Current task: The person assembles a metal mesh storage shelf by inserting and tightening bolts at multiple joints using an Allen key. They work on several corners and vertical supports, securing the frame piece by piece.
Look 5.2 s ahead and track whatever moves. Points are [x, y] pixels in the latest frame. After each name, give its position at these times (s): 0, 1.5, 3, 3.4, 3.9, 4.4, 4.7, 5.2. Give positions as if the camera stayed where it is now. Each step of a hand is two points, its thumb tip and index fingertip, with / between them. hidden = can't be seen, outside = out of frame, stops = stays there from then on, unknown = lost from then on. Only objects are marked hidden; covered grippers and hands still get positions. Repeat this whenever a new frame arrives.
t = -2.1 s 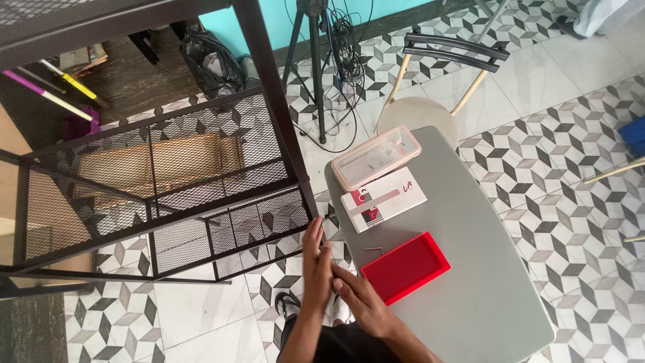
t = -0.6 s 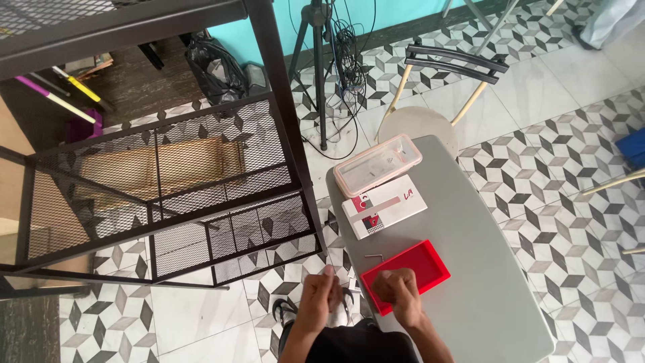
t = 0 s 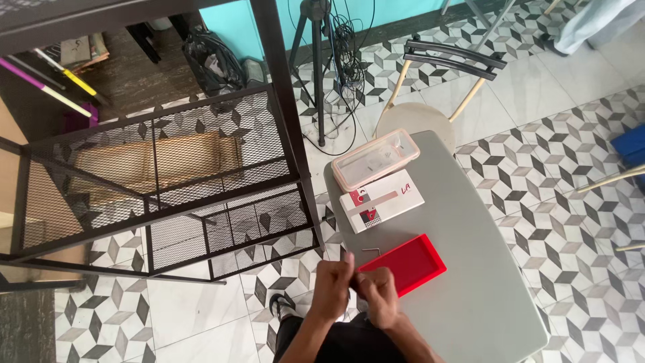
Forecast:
silver Allen key: [371, 249] hidden [296, 111] [256, 111] [263, 148] [262, 141] [283, 135] [289, 133]
left hand: [345, 255]/[341, 288] [276, 278]/[294, 299] [223, 117]/[258, 134] [223, 147]/[266, 147] [228, 150]/[268, 138] [219, 149]/[258, 134] [186, 103]/[267, 137] [210, 108]/[267, 130]
right hand: [363, 280]/[376, 295] [362, 240]/[362, 237] [293, 111]/[291, 102] [253, 109]/[256, 99] [251, 115]/[254, 109] [258, 137]/[259, 106] [275, 164]/[276, 135] [282, 167]/[289, 160]

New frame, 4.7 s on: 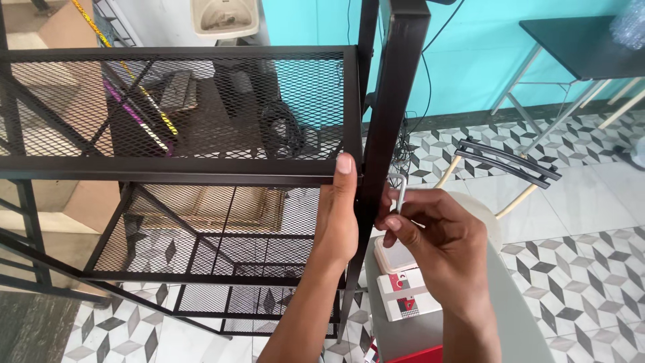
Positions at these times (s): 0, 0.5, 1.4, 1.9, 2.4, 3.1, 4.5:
silver Allen key: [401, 195] [401, 193] [394, 196] [392, 203] [386, 205] [389, 185] [396, 193]
left hand: [341, 157]/[383, 194] [347, 162]/[381, 187] [342, 156]/[377, 190] [347, 156]/[376, 180] [339, 159]/[370, 179] [339, 157]/[369, 181] [351, 162]/[383, 184]
right hand: [394, 219]/[398, 193] [394, 223]/[403, 217] [383, 217]/[383, 218] [400, 184]/[387, 234] [385, 230]/[374, 210] [378, 206]/[390, 198] [406, 224]/[408, 203]

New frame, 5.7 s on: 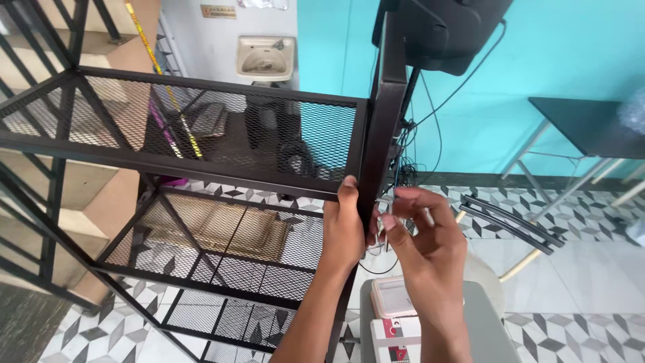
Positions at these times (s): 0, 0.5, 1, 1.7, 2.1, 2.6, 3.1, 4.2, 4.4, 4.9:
silver Allen key: [386, 222] [382, 221] [382, 224] [377, 224] [376, 222] [388, 218] [382, 205] [381, 201] stops
left hand: [346, 178]/[372, 206] [343, 187]/[369, 205] [387, 250]/[386, 221] [382, 243]/[380, 234] [379, 241]/[378, 231] [387, 229]/[383, 217] [378, 215]/[370, 205] [378, 212]/[366, 205] [377, 205]/[364, 200] [367, 220]/[360, 200]
right hand: [388, 221]/[399, 198] [368, 239]/[367, 222] [387, 247]/[368, 222] [375, 243]/[362, 220] [374, 243]/[357, 222] [385, 234]/[378, 217] [380, 223]/[382, 214] [374, 213]/[376, 203] [376, 206]/[383, 200] [373, 215]/[377, 204]

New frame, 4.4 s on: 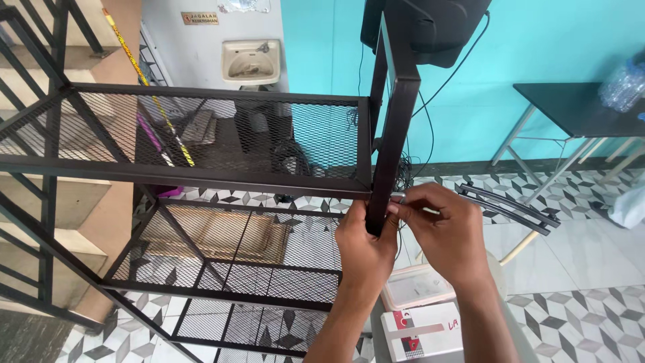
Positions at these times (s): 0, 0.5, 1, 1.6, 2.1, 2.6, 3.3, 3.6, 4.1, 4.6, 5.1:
silver Allen key: [397, 200] [397, 203] [399, 203] [414, 196] [406, 196] [398, 226] [394, 214] [401, 213] [400, 243] [407, 193] [410, 218]
left hand: [399, 208]/[386, 203] [392, 223]/[382, 204] [392, 212]/[388, 208] [397, 227]/[395, 221] [355, 194]/[389, 214] [358, 198]/[379, 222] [356, 198]/[389, 225] [375, 209]/[392, 214] [392, 223]/[388, 210] stops
right hand: [397, 208]/[403, 201] [394, 217]/[398, 205] [401, 214]/[404, 199] [414, 174]/[420, 168] [406, 170]/[413, 147] [392, 253]/[395, 247] [404, 214]/[397, 203] [407, 212]/[415, 194] [405, 248]/[404, 226] [418, 207]/[406, 195] [417, 236]/[415, 215]

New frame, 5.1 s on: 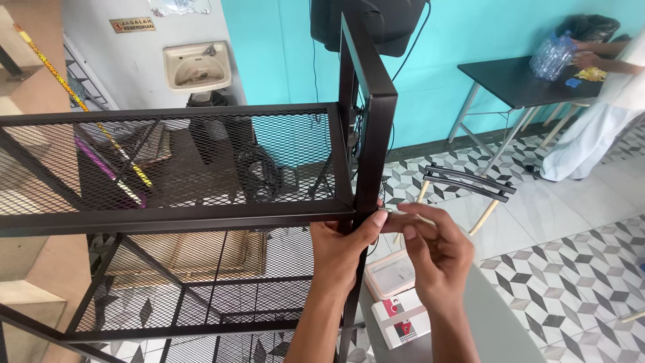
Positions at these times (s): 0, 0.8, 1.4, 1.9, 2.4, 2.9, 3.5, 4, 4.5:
silver Allen key: [397, 212] [395, 231] [401, 195] [395, 189] [395, 216] [398, 228] [399, 232] [400, 189] [394, 242]
right hand: [407, 228]/[402, 207] [433, 233]/[423, 222] [439, 196]/[443, 155] [430, 204]/[438, 159] [425, 221]/[427, 186] [434, 238]/[431, 195] [441, 240]/[436, 202] [429, 202]/[404, 192] [421, 240]/[403, 238]

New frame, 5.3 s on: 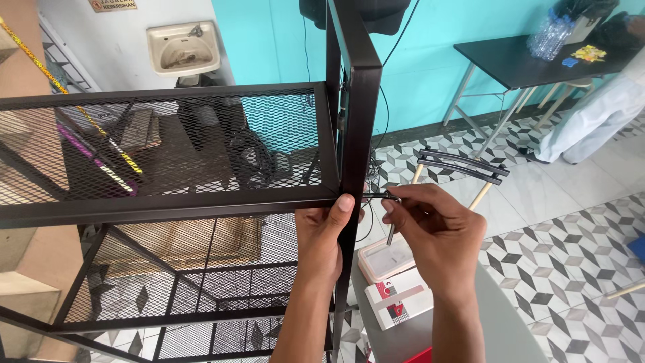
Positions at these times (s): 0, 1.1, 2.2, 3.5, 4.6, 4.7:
silver Allen key: [392, 226] outside outside hidden [355, 144] [353, 142]
small black bolt: [376, 195] outside hidden hidden hidden hidden
left hand: [349, 197]/[353, 193] outside [365, 288]/[356, 280] [297, 233]/[295, 216] [325, 144]/[326, 94] [334, 132]/[319, 119]
right hand: [387, 206]/[392, 190] outside outside [392, 240]/[386, 243] [360, 126]/[356, 130] [358, 124]/[354, 127]

